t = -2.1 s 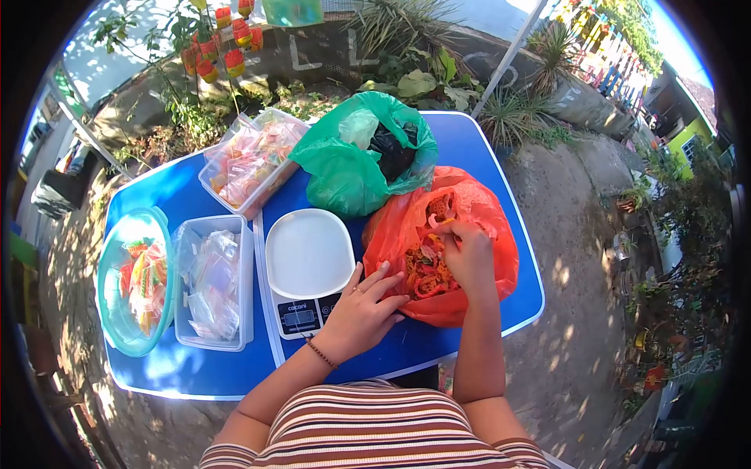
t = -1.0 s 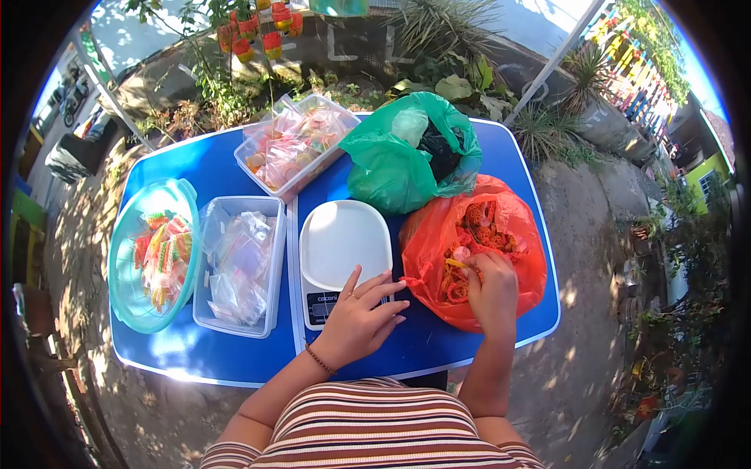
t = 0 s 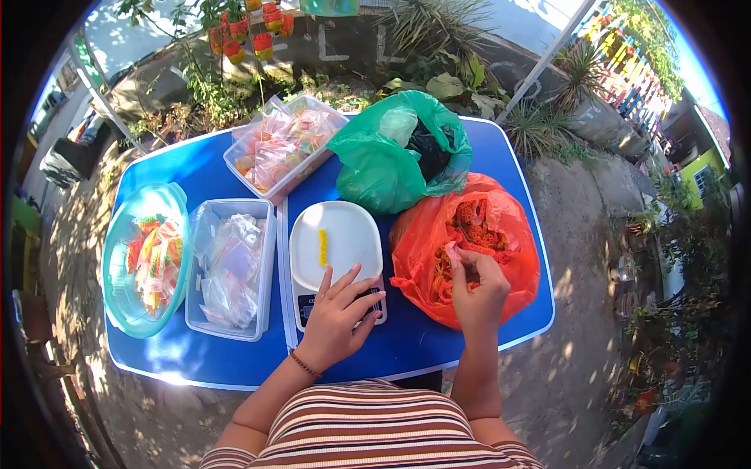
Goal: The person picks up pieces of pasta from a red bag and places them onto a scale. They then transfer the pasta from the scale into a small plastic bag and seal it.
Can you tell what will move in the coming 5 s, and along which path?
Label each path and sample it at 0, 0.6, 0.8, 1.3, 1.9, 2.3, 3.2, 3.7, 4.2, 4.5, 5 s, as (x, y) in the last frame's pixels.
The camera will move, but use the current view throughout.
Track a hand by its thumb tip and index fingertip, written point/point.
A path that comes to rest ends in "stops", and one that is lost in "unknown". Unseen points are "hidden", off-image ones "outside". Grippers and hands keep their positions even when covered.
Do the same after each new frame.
white spiral pasta piece: (452, 251) (452, 252) (383, 260) (334, 253) stops
left hand: (375, 316)/(382, 298) (385, 317)/(396, 304) (353, 301)/(359, 292) (338, 300)/(341, 291) (415, 321)/(431, 303) (410, 320)/(424, 304) (329, 313)/(331, 302) (321, 312)/(322, 298) (312, 308)/(316, 292) (308, 312)/(319, 291) (251, 309)/(252, 297)
right hand: (456, 262)/(460, 253) (460, 261)/(464, 256) (395, 273)/(402, 268) (359, 267)/(363, 263) (466, 244)/(467, 232) (471, 243)/(477, 235) (349, 263)/(349, 253) (355, 264)/(358, 254) (368, 297)/(365, 285) (363, 301)/(360, 290) (277, 302)/(270, 293)

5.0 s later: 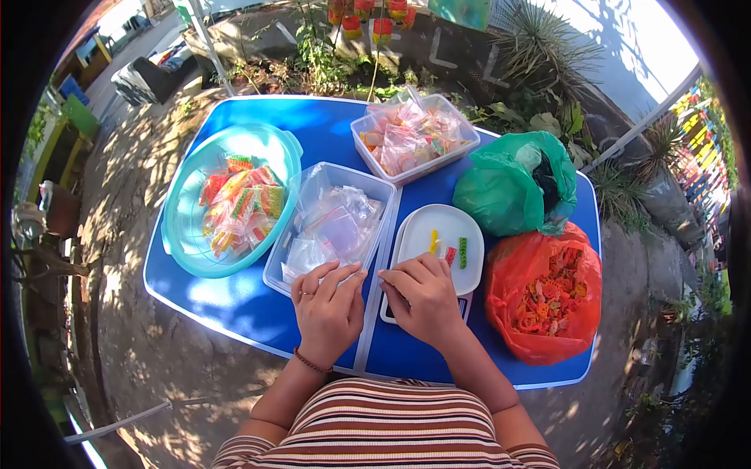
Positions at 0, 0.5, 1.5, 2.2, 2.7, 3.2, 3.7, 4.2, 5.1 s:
green spiral pasta piece: (464, 252) (464, 252) (464, 252) (464, 252) (464, 252) (464, 252) (464, 252) (452, 293) (433, 323)
red spiral pasta piece: (449, 257) (449, 257) (448, 263) (454, 293) (448, 317) (437, 332) (436, 325) (425, 320) (437, 330)
small clear zip bag: hidden (335, 274) (419, 299) (427, 306) (443, 325) (435, 325) (428, 319) (425, 313) (434, 324)
left hand: (355, 287)/(362, 275) (318, 283)/(321, 267) (415, 280)/(420, 276) (432, 306)/(427, 293) (445, 322)/(448, 314) (440, 309)/(441, 307) (425, 295)/(431, 295) (429, 305)/(430, 294) (437, 308)/(439, 301)
right hand: (387, 288)/(384, 277) (339, 274)/(337, 259) (453, 280)/(457, 264) (474, 300)/(474, 291) (459, 309)/(463, 302) (450, 327)/(454, 317) (469, 268)/(475, 257) (472, 296)/(469, 286) (449, 310)/(448, 303)

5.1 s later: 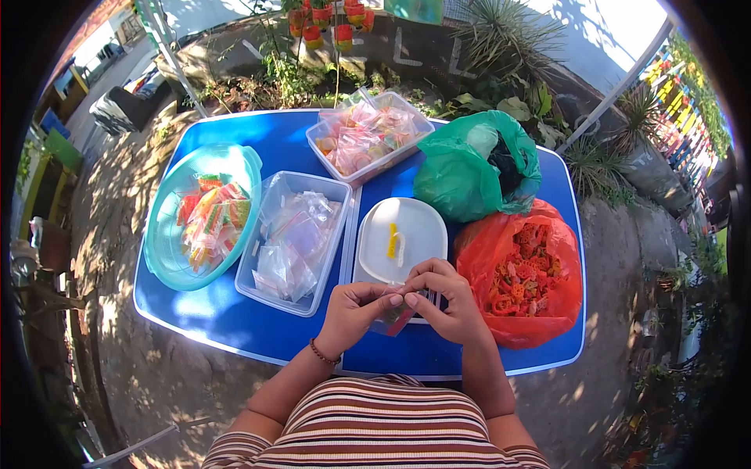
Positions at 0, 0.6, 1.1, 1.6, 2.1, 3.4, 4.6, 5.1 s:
yellow spiral pasta piece: (392, 240) (392, 240) (392, 240) (392, 240) (392, 240) (404, 239) hidden (390, 310)
white spiral pasta piece: (401, 250) (401, 245) (399, 256) (404, 271) (402, 283) hidden hidden hidden
green spiral pasta piece: (393, 313) (373, 309) (368, 309) (379, 310) (387, 315) (371, 317) (386, 323) (404, 313)
red spiral pasta piece: (400, 320) (384, 313) (379, 311) (390, 313) (397, 322) (384, 320) (396, 328) (413, 313)
small clear zip bag: (394, 314) (378, 305) (375, 303) (387, 304) (392, 311) (379, 309) (391, 317) (402, 307)
left hand: (396, 298)/(400, 291) (368, 278)/(374, 277) (378, 286)/(377, 278) (388, 292)/(388, 281) (387, 291)/(393, 281) (374, 288)/(382, 281) (389, 291)/(395, 286) (390, 293)/(394, 284)
right hand: (407, 298)/(406, 292) (399, 250)/(398, 239) (411, 244)/(417, 238) (416, 262)/(426, 262) (405, 289)/(410, 277) (408, 250)/(409, 240) (395, 300)/(397, 293) (422, 298)/(427, 298)

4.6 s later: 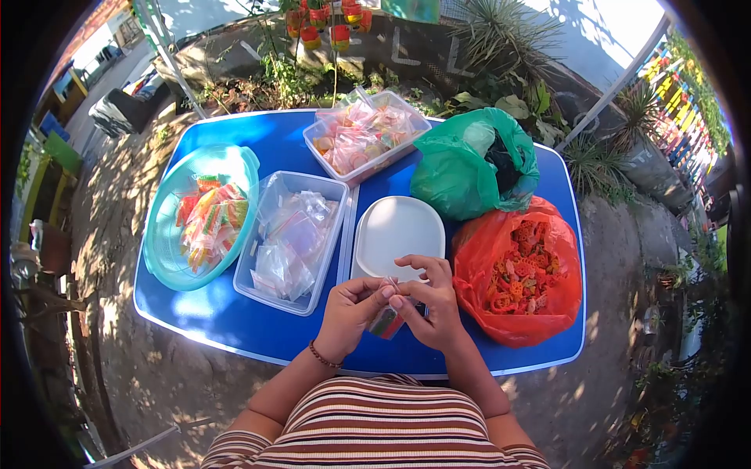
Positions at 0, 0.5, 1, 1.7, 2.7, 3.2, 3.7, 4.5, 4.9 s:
green spiral pasta piece: (383, 321) (399, 311) hidden hidden hidden hidden hidden hidden hidden
red spiral pasta piece: (393, 326) (410, 311) hidden hidden hidden hidden hidden hidden hidden
small clear zip bag: (387, 315) (397, 305) (402, 307) (408, 303) (327, 283) (205, 248) (214, 240) (214, 240) hidden
left hand: (386, 290)/(392, 284) (387, 292)/(391, 282) (397, 304)/(395, 298) (402, 305)/(397, 297) (317, 300)/(308, 277) (205, 279)/(185, 256) (311, 286)/(305, 259) (463, 305)/(483, 293) (470, 279)/(468, 280)
right hand: (392, 298)/(394, 291) (419, 296)/(424, 296) (413, 309)/(419, 304) (418, 305)/(424, 300) (339, 292)/(329, 281) (215, 268)/(196, 258) (335, 280)/(326, 263) (514, 266)/(520, 247) (512, 275)/(513, 259)

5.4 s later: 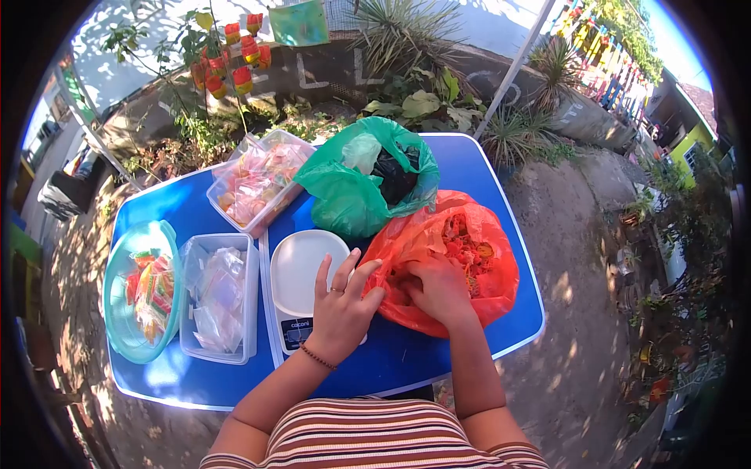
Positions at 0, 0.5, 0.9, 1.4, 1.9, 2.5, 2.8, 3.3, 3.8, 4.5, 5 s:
yellow spiral pasta piece: hidden hidden (436, 276) (314, 285) (310, 279) stops
orange spiral pasta piece: hidden hidden hidden hidden hidden (428, 267) (355, 283) (321, 273) stops
left hand: (372, 296)/(374, 299) (376, 314)/(387, 284) (330, 318)/(331, 301) (293, 318)/(291, 303) (309, 326)/(307, 307) (308, 325)/(306, 308) (301, 323)/(298, 307) (299, 328)/(295, 310) (342, 332)/(341, 311) (337, 337)/(337, 316) (334, 338)/(334, 318)
right hand: (409, 288)/(408, 277) (444, 273)/(438, 269) (438, 269)/(437, 266) (314, 281)/(311, 271) (425, 262)/(422, 253) (431, 258)/(435, 245) (357, 278)/(357, 261) (328, 272)/(322, 259) (424, 264)/(421, 254) (433, 279)/(434, 266) (449, 264)/(455, 251)

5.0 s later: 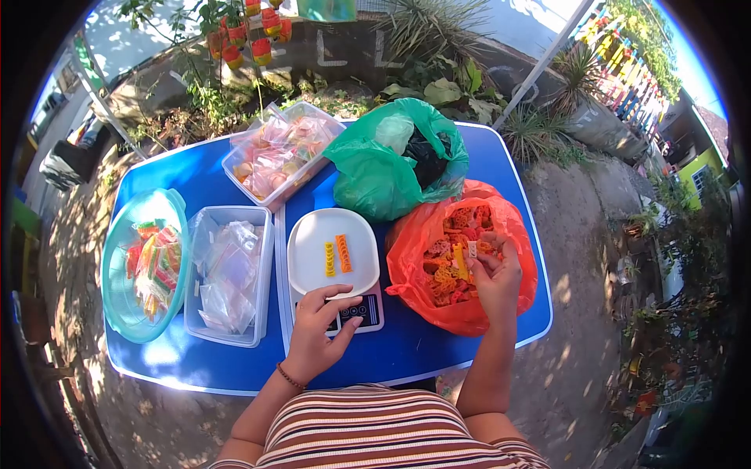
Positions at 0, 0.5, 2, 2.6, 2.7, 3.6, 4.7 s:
left hand: (355, 323)/(357, 302) (348, 321)/(349, 300) (316, 308)/(312, 284) (304, 312)/(309, 295) (299, 315)/(308, 298) (236, 297)/(240, 278) (304, 312)/(297, 292)
right hand: (474, 255)/(482, 243) (437, 251)/(433, 241) (347, 268)/(348, 253) (347, 314)/(341, 300) (345, 319)/(340, 305) (281, 320)/(271, 310) (335, 302)/(331, 295)

